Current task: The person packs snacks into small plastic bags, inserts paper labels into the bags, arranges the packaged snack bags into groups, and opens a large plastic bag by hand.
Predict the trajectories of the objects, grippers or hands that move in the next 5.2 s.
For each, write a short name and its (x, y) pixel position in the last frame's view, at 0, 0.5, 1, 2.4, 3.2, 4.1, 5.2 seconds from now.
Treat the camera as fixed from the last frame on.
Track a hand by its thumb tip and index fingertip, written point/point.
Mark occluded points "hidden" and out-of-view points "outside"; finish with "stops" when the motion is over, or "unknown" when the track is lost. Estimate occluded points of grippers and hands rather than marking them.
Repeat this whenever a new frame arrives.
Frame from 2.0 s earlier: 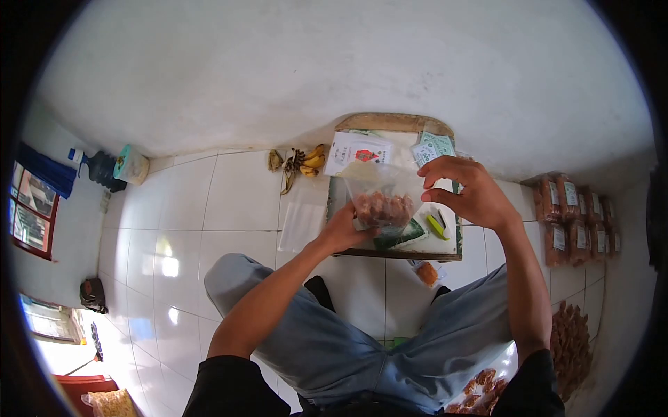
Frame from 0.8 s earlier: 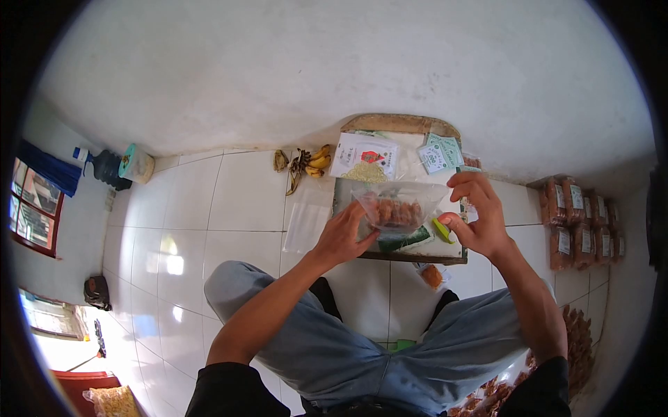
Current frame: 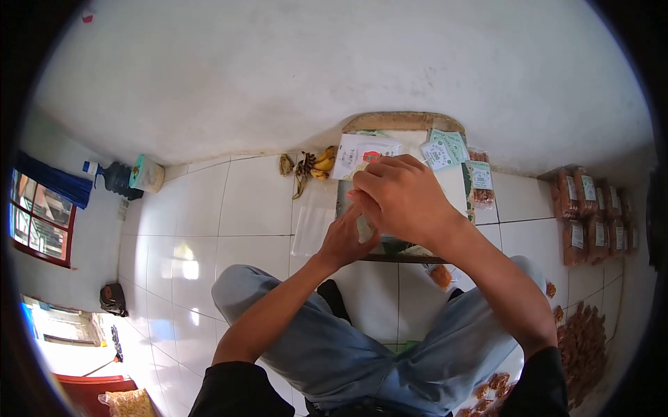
clear plastic bag of brown snack sticks: (382, 217) (390, 212) (395, 214) stops
left hand: (379, 236)/(368, 203) (376, 234)/(370, 204) (378, 236)/(376, 206) (375, 232)/(377, 201) (374, 232)/(387, 204) (381, 228)/(387, 205) (377, 230)/(395, 203)
right hand: (360, 196)/(366, 189) (386, 185)/(381, 167) (381, 173)/(378, 169) (452, 196)/(447, 188) (412, 218)/(417, 205) (454, 225)/(456, 204) (429, 185)/(433, 202)

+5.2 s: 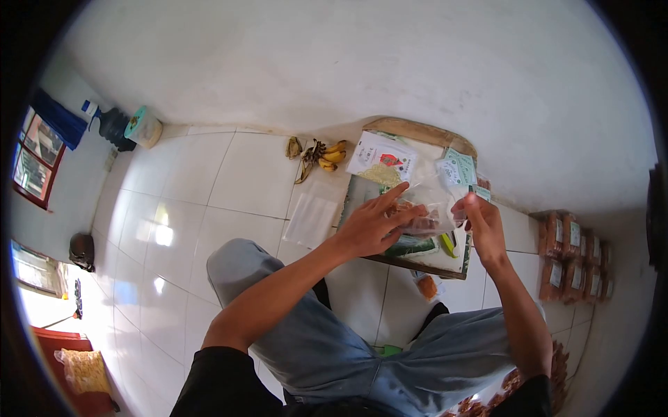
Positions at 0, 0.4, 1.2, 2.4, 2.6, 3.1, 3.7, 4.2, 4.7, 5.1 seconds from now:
left hand: (395, 230)/(421, 207) (398, 230)/(413, 214) (398, 232)/(416, 219) (408, 233)/(422, 215) (408, 236)/(420, 215) (418, 242)/(421, 220) (415, 233)/(422, 209) (419, 228)/(420, 214) stops
right hand: (460, 198)/(456, 213) (463, 198)/(464, 208) (435, 240)/(431, 202) (464, 209)/(436, 194) (459, 209)/(446, 206) (442, 235)/(439, 198) (451, 214)/(456, 209) (459, 229)/(461, 167) (442, 232)/(438, 205) (440, 211)/(437, 209)

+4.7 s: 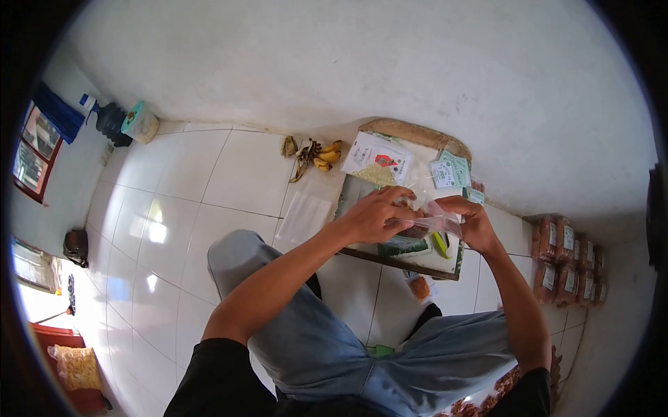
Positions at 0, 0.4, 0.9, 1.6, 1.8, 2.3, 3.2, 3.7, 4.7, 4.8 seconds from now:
left hand: (409, 225)/(418, 217) (412, 227)/(413, 218) (411, 214)/(413, 191) (407, 209)/(404, 206) (406, 213)/(403, 208) (410, 219)/(408, 212) (410, 213)/(410, 209) (411, 217)/(413, 207) (411, 202)/(410, 200) (410, 199)/(408, 196)
right hand: (435, 232)/(432, 205) (434, 210)/(431, 208) (434, 206)/(429, 200) (426, 220)/(425, 211) (428, 220)/(424, 212) (435, 206)/(426, 207) (431, 201)/(427, 196) (454, 223)/(456, 203) (439, 207)/(435, 198) (440, 204)/(434, 197)

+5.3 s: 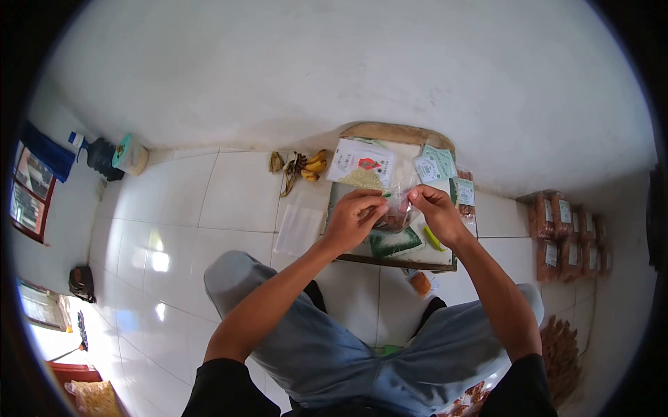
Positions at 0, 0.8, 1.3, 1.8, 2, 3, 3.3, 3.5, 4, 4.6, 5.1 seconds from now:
right hand: (410, 194)/(402, 202) (386, 186)/(384, 184) (387, 194)/(394, 194) (395, 212)/(395, 194) (407, 204)/(406, 190) (409, 193)/(397, 196) (401, 207)/(399, 191) (400, 205)/(399, 198) (402, 199)/(401, 192) (403, 202)/(404, 195) (399, 189)/(400, 187)

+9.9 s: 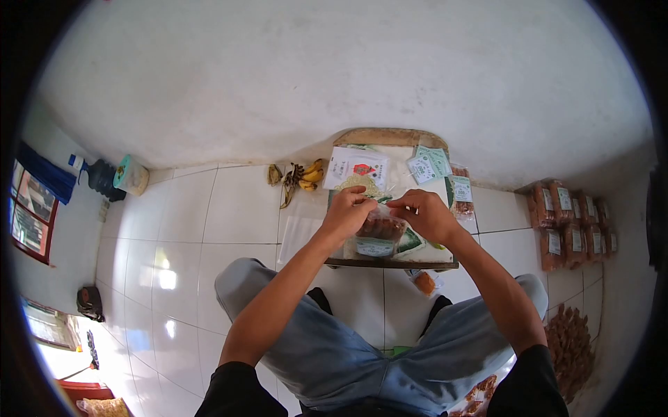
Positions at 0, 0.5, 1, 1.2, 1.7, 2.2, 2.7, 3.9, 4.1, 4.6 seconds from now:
left hand: (373, 201)/(372, 205) (377, 193)/(376, 191) (381, 234)/(382, 227) (384, 238)/(382, 236) (379, 227)/(376, 225) (380, 241)/(379, 234) (379, 242)/(378, 242) (383, 254)/(373, 245) (381, 256)/(374, 255) (391, 265)/(390, 262)
right hand: (395, 215)/(391, 206) (402, 210)/(396, 203) (407, 232)/(401, 226) (407, 236)/(404, 232) (405, 239)/(399, 231) (403, 245)/(397, 235) (407, 247)/(404, 239) (410, 252)/(408, 246) (411, 260)/(409, 254) (411, 270)/(409, 266)

